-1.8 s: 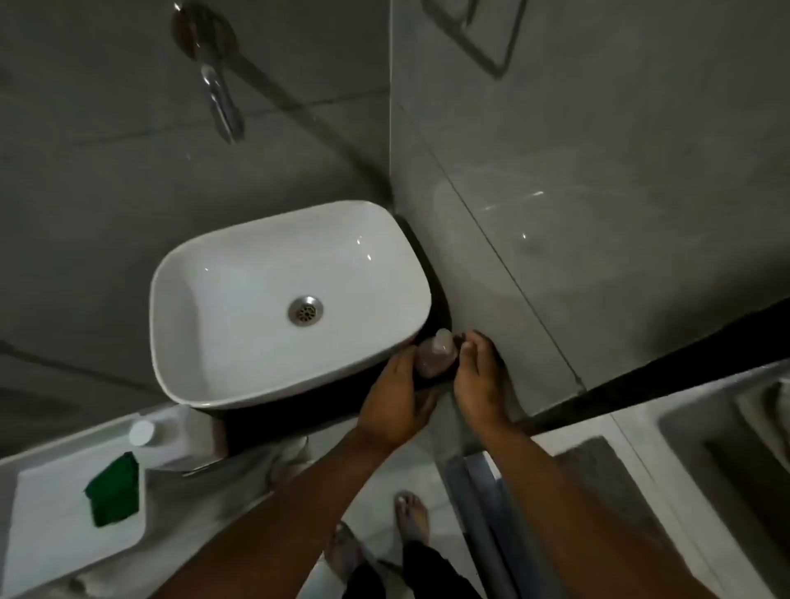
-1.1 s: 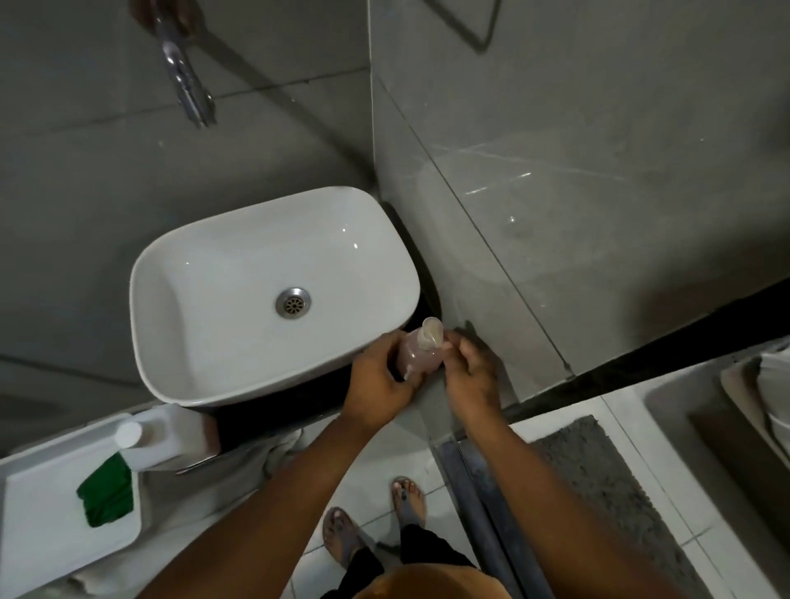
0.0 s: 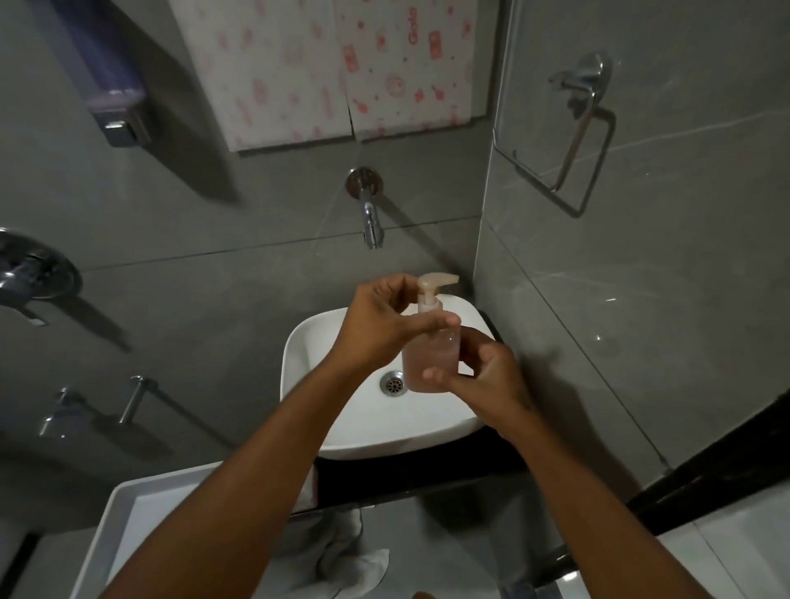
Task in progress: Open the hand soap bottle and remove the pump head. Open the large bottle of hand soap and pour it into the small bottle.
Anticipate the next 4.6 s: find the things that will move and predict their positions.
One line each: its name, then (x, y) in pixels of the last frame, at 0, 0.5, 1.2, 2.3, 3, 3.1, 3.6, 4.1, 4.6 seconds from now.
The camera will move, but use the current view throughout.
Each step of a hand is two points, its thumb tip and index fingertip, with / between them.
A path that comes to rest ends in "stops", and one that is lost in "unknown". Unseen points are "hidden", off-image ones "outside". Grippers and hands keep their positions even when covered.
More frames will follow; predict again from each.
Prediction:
small clear bottle of pink soap: (432, 353) (440, 346) (445, 346) (459, 344) (494, 378) (496, 386) (509, 398) (504, 407) (498, 447)
pump head with dip tube: (431, 294) (430, 290) (435, 287) (404, 242) (386, 457) (401, 480) (399, 474) (395, 464) (395, 464)
left hand: (453, 312)/(439, 301) (442, 313)/(450, 291) (455, 308)/(459, 278) (425, 255)/(412, 241) (395, 455)/(394, 451) (410, 480)/(413, 476) (412, 466)/(410, 472) (444, 472)/(431, 458) (496, 476)/(486, 445)
right hand: (423, 373)/(434, 335) (434, 364)/(443, 324) (437, 366)/(449, 322) (455, 366)/(465, 322) (488, 400)/(498, 355) (490, 407)/(500, 361) (504, 429)/(512, 382) (503, 439)/(507, 388) (499, 469)/(508, 416)

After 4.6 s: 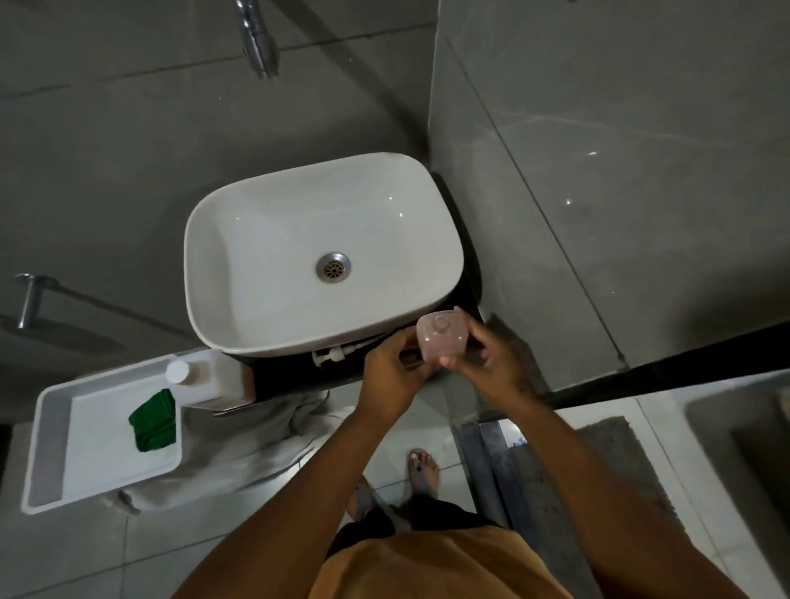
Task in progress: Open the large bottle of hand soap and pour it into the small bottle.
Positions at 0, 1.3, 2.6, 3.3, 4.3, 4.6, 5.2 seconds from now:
large white soap refill bottle: (212, 380) (212, 380) (86, 240) (96, 207) (111, 219) (125, 223) (150, 385)
small white screw cap: (179, 372) (179, 372) outside (9, 73) (15, 98) outside (255, 377)
left hand: (439, 364)/(430, 333) (335, 440)/(313, 425) (134, 282)/(99, 228) (141, 246)/(108, 187) (150, 258)/(120, 195) (160, 264)/(128, 203) (180, 419)/(151, 359)
right hand: (440, 360)/(454, 303) (382, 409)/(379, 388) outside outside outside/(31, 73) outside (277, 389)/(267, 366)

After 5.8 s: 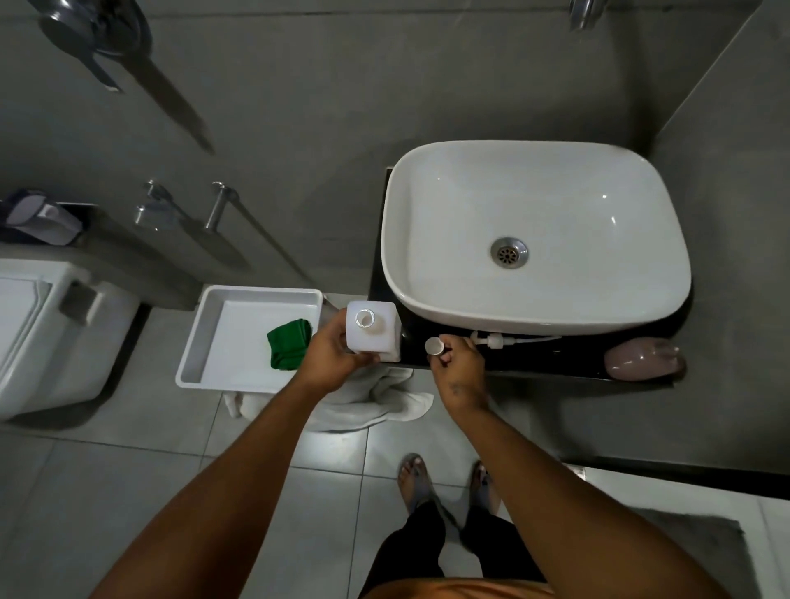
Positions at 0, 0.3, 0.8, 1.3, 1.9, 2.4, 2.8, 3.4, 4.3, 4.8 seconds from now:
small clear bottle of pink soap: (642, 359) (642, 359) (642, 359) (642, 361) (634, 362) (603, 247) (614, 220) (621, 213) (626, 211) (629, 208)
large white soap refill bottle: (373, 330) (376, 325) (380, 324) (380, 325) (381, 332) (466, 188) (488, 143) (481, 127) (487, 117) (486, 113)
left hand: (374, 361)/(365, 320) (376, 358)/(370, 315) (381, 360)/(379, 321) (386, 363)/(374, 322) (386, 373)/(379, 322) (450, 250)/(450, 138) (447, 207)/(474, 82) (432, 207)/(466, 65) (431, 197)/(473, 50) (428, 188)/(474, 38)
right hand: (436, 359)/(435, 344) (435, 354)/(435, 340) (611, 396)/(656, 390) (637, 387)/(673, 348) (614, 385)/(651, 351) (587, 286)/(640, 210) (603, 258)/(656, 171) (612, 249)/(667, 163) (615, 245)/(681, 156) (618, 245)/(685, 154)

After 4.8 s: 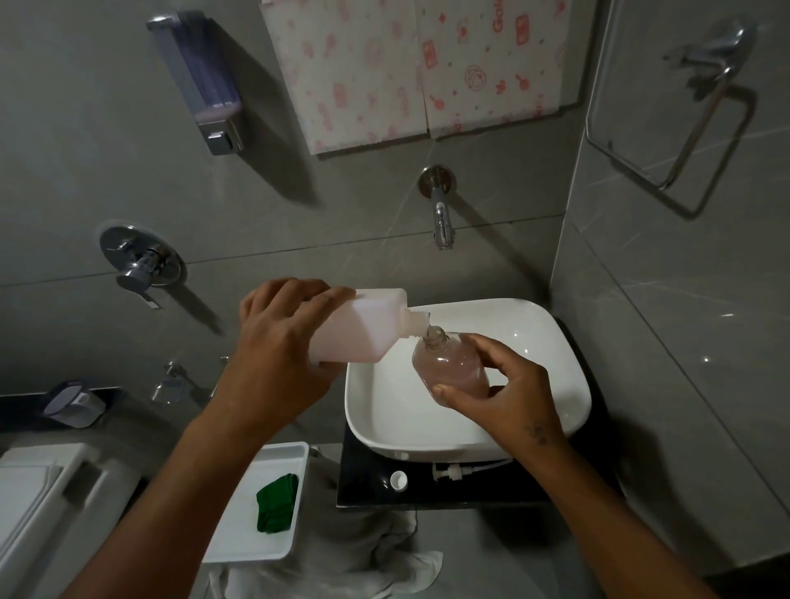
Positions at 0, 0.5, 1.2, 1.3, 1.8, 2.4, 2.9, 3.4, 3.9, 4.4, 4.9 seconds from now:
small clear bottle of pink soap: (451, 366) (451, 365) (453, 368) (454, 368) (456, 369) (455, 372) (457, 372) (458, 368) (460, 369) (471, 376) (515, 442)
large white soap refill bottle: (357, 326) (357, 323) (355, 321) (355, 321) (357, 322) (359, 325) (362, 326) (367, 331) (369, 326) (366, 345) (346, 444)
left hand: (332, 369)/(340, 297) (331, 366)/(339, 295) (328, 365)/(335, 292) (327, 365)/(334, 292) (329, 366)/(336, 293) (330, 370)/(338, 297) (334, 372)/(343, 299) (340, 378)/(348, 305) (345, 366)/(349, 297) (374, 386)/(354, 326) (348, 484)/(342, 430)
right hand: (437, 391)/(456, 339) (440, 389)/(456, 341) (441, 392)/(458, 343) (442, 393)/(457, 344) (446, 393)/(461, 345) (444, 395)/(461, 348) (446, 396)/(463, 347) (445, 392)/(463, 344) (448, 394)/(468, 349) (462, 404)/(476, 351) (511, 466)/(517, 413)

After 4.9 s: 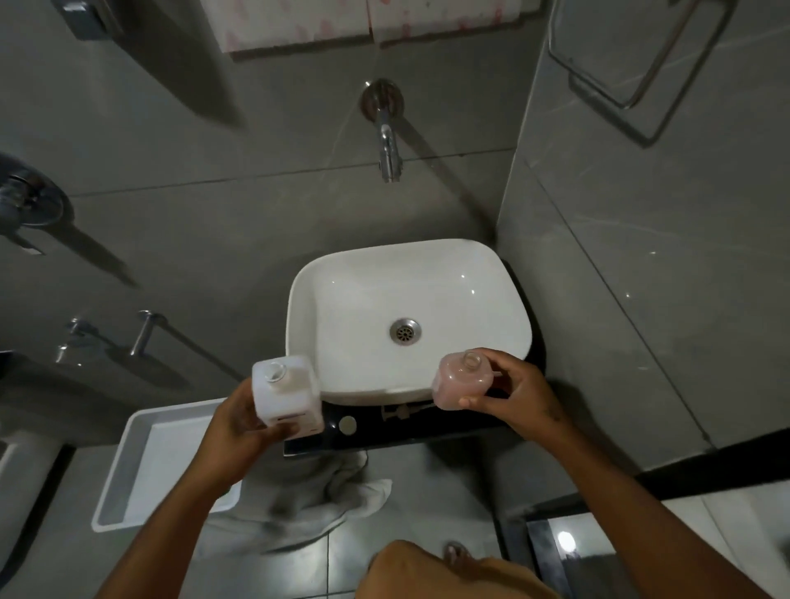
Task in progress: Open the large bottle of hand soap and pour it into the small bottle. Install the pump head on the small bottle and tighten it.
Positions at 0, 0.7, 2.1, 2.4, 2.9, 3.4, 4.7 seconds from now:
small clear bottle of pink soap: (463, 380) (512, 406) (512, 403) (511, 403) (511, 403) (510, 403) (458, 425)
pump head with dip tube: (404, 411) (404, 411) (404, 411) (404, 411) (403, 416) (406, 414) (395, 347)
large white soap refill bottle: (288, 395) (310, 404) (286, 413) stops
left hand: (292, 435)/(283, 381) (292, 452)/(282, 403) (299, 465)/(264, 439) (397, 457)/(375, 436) (392, 424)/(381, 417) (412, 409)/(402, 429) (407, 356)/(394, 348)
right hand: (459, 403)/(465, 352) (512, 429)/(520, 391) (516, 427)/(517, 389) (513, 427)/(514, 389) (512, 426)/(514, 389) (512, 427)/(513, 388) (458, 450)/(464, 411)

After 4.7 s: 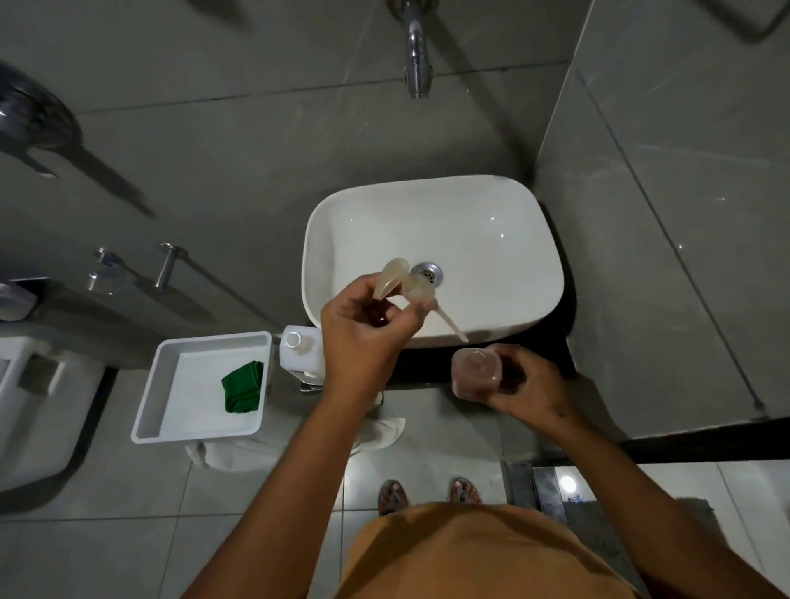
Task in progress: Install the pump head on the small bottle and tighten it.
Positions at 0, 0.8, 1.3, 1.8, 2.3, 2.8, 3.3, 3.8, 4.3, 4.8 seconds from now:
small clear bottle of pink soap: (475, 373) (410, 315) (427, 297) (441, 288) (445, 293) (442, 296) (435, 300) (441, 304) (440, 299) (448, 292)
pump head with dip tube: (413, 287) (391, 272) (422, 237) (440, 224) (440, 236) (436, 233) (430, 230) (441, 243) (438, 237) (451, 232)
left hand: (426, 297)/(412, 289) (401, 290)/(397, 276) (427, 259)/(422, 235) (457, 255)/(437, 226) (444, 256)/(446, 232) (448, 262)/(454, 222) (453, 264)/(442, 228) (446, 269)/(451, 236) (442, 260)/(449, 236) (448, 245)/(452, 188)
right hand: (474, 397)/(482, 360) (405, 335)/(416, 285) (423, 315)/(436, 262) (443, 304)/(454, 250) (444, 310)/(452, 254) (446, 314)/(449, 258) (435, 315)/(443, 260) (442, 321)/(447, 265) (444, 315)/(448, 259) (457, 310)/(456, 258)

